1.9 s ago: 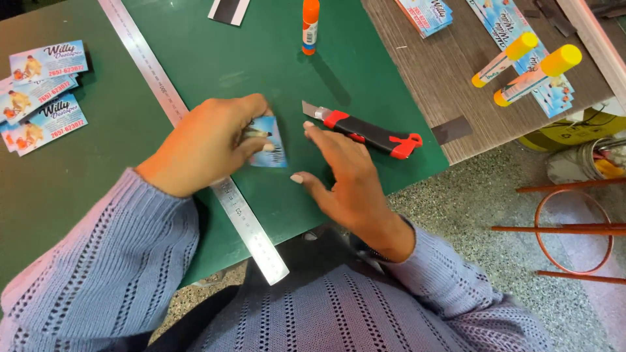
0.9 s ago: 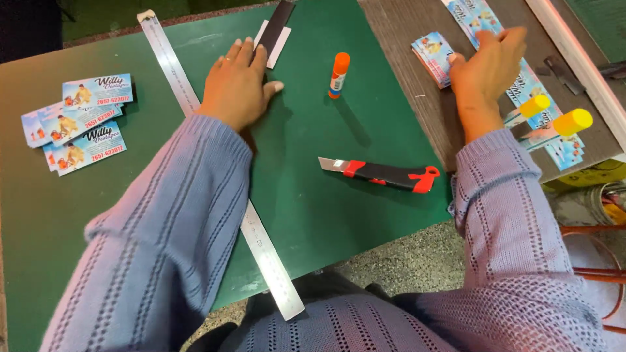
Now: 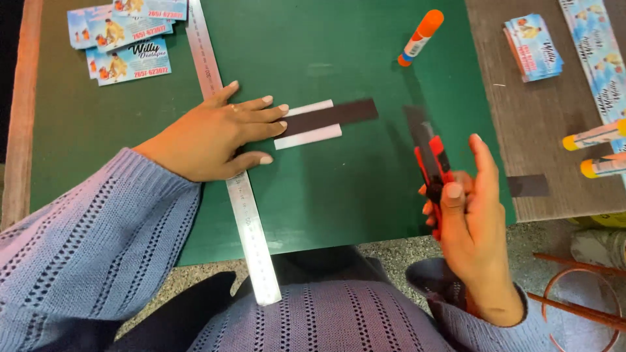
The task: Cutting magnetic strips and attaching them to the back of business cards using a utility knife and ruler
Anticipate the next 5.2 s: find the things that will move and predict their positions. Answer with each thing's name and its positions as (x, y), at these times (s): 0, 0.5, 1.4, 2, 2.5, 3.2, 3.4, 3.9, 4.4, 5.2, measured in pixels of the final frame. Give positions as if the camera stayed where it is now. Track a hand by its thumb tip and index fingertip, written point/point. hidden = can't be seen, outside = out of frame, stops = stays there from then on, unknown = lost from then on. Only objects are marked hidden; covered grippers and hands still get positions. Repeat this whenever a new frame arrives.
blue business card with white back: (305, 124) (331, 135) (310, 144) (309, 144) (311, 143) (301, 156) (294, 159) (294, 159) (316, 167) hidden
black magnetic strip: (327, 116) (329, 119) (334, 123) (332, 124) (334, 125) (336, 128) (336, 128) (347, 151) (582, 195) hidden
red and black utility knife: (433, 171) (440, 152) (352, 167) (353, 168) (359, 177) (444, 164) (462, 152) (460, 159) stops
left hand: (269, 154)/(287, 125) (303, 142)/(317, 131) (324, 214)/(319, 153) (323, 213)/(319, 149) (323, 214)/(319, 147) (311, 187)/(311, 130) (257, 139)/(265, 112) (207, 186)/(230, 150) (327, 251)/(306, 173) (391, 282)/(370, 296)
right hand: (450, 183)/(466, 142) (426, 181)/(457, 133) (367, 199)/(361, 161) (370, 208)/(361, 166) (379, 218)/(368, 177) (447, 206)/(448, 160) (463, 190)/(462, 147) (333, 217)/(340, 166) (571, 201)/(564, 189) (386, 283)/(377, 225)

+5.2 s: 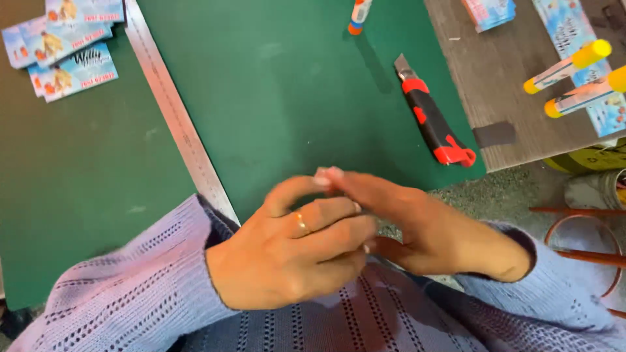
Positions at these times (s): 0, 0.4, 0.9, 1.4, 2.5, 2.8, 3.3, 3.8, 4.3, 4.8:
stack of blue business cards: (489, 14) (489, 14) (489, 14) (463, 11) (460, 5) outside (418, 74) (294, 150) (293, 146) (286, 148)
left hand: (360, 243)/(344, 260) (307, 170)/(292, 175) (262, 157)/(290, 165) (280, 157)/(292, 162) (283, 159)/(294, 157) (286, 162)/(296, 159) (295, 166)/(288, 119) (291, 156)/(301, 138) (297, 155)/(296, 101) (292, 149)/(296, 119)
right hand: (361, 247)/(343, 192) outside (441, 4)/outside (441, 20)/(486, 4) (448, 22)/(490, 8) (478, 5)/outside (475, 110)/(450, 85) (319, 161)/(339, 99) (323, 158)/(326, 110) (323, 156)/(311, 123)

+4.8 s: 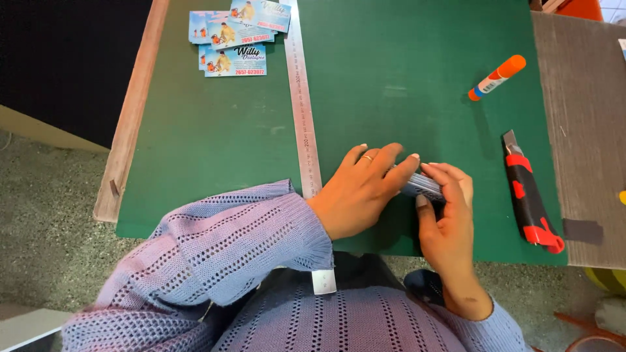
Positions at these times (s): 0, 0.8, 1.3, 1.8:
stack of blue business cards: (416, 185) (414, 187) (413, 193) outside
left hand: (393, 183)/(413, 160) (390, 173)/(397, 180) (401, 184)/(402, 182) (404, 212)/(423, 160)
right hand: (419, 198)/(422, 167) (420, 199)/(417, 177) (429, 198)/(421, 186) outside

